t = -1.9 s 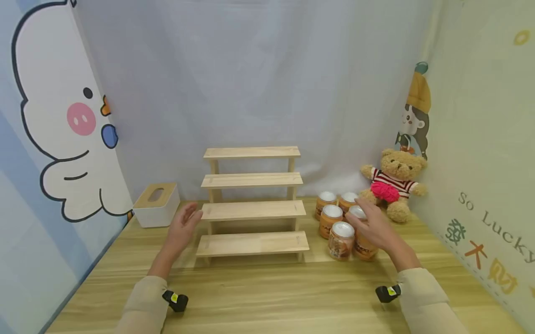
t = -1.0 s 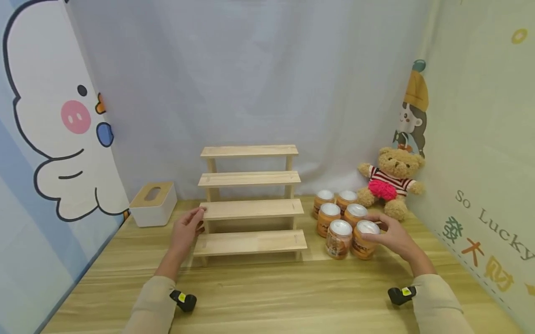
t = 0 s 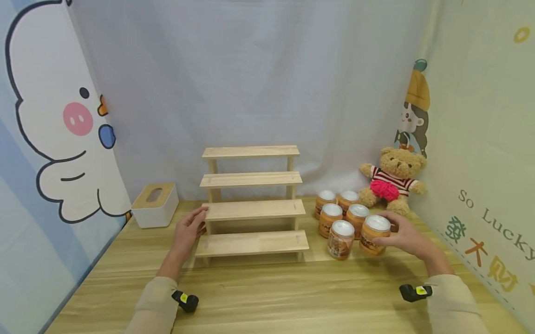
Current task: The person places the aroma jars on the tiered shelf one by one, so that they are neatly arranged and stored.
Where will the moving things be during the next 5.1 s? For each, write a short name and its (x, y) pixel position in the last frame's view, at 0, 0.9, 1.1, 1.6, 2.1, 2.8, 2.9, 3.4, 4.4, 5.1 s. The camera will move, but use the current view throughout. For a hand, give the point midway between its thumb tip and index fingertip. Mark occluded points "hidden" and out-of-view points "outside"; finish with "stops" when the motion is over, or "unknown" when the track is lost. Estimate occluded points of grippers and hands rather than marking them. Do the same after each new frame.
orange aroma jar with white lid: (374, 235) (318, 190) (303, 185) (267, 174) (243, 168) (234, 168) stops
right hand: (363, 225) (309, 184) (293, 179) (260, 169) (235, 162) (230, 159) (231, 159) (229, 159) (305, 179) (328, 211)

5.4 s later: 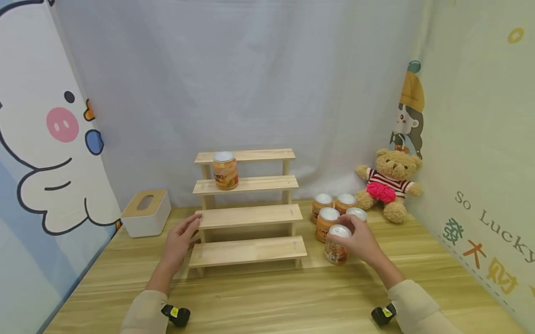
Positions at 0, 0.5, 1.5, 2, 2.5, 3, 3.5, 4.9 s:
orange aroma jar with white lid: (338, 244) (338, 243) (335, 220) (318, 191) (291, 172) (270, 168) stops
right hand: (326, 223) (328, 231) (327, 208) (310, 178) (285, 161) (261, 158) (258, 159) (289, 169)

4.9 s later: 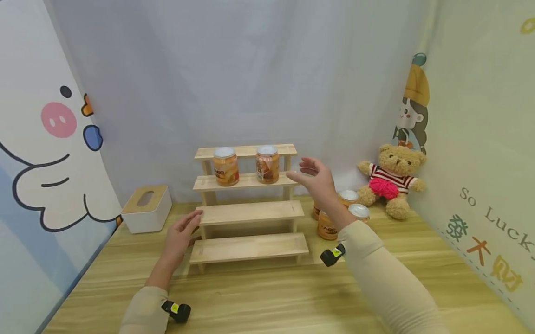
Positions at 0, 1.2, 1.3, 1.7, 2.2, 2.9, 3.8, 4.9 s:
orange aroma jar with white lid: (359, 216) (359, 216) (359, 216) (354, 222) (355, 221) (364, 200) (296, 198) (231, 202)
right hand: (290, 165) (351, 198) (352, 199) (350, 208) (350, 208) (358, 189) (291, 186) (226, 192)

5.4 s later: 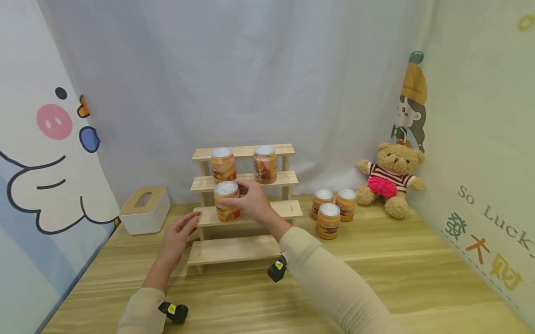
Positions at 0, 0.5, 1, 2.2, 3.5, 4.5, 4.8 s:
orange aroma jar with white lid: (328, 222) (328, 222) (328, 222) (327, 222) (329, 219) (305, 190) (285, 193)
right hand: (223, 190) (225, 188) (268, 183) (322, 203) (322, 204) (297, 179) (277, 182)

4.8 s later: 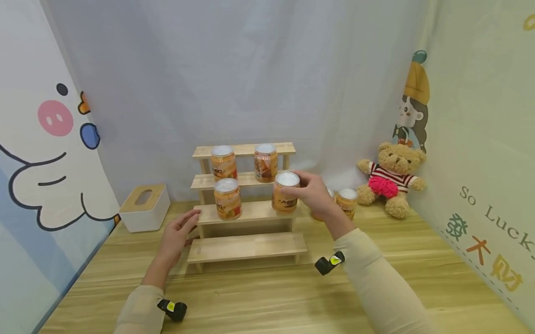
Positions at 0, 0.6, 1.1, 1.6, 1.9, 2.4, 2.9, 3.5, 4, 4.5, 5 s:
orange aroma jar with white lid: (285, 192) (268, 197) stops
right hand: (277, 181) (261, 184) (259, 185) (259, 185) (270, 184) (310, 182) (337, 187) (341, 190) (339, 192) (336, 191) (340, 186)

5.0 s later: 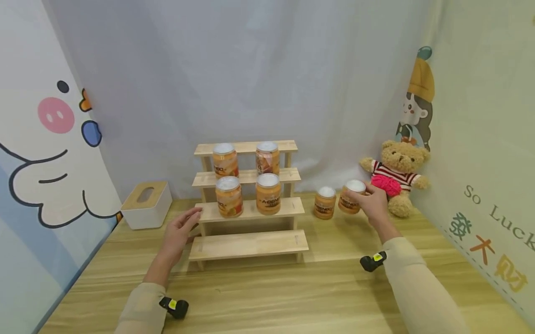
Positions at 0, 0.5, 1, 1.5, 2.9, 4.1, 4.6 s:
orange aroma jar with white lid: (352, 197) (342, 194) (323, 202) (282, 221) (232, 233) stops
right hand: (342, 184) (333, 181) (315, 189) (273, 209) (225, 222) (287, 202) (322, 186)

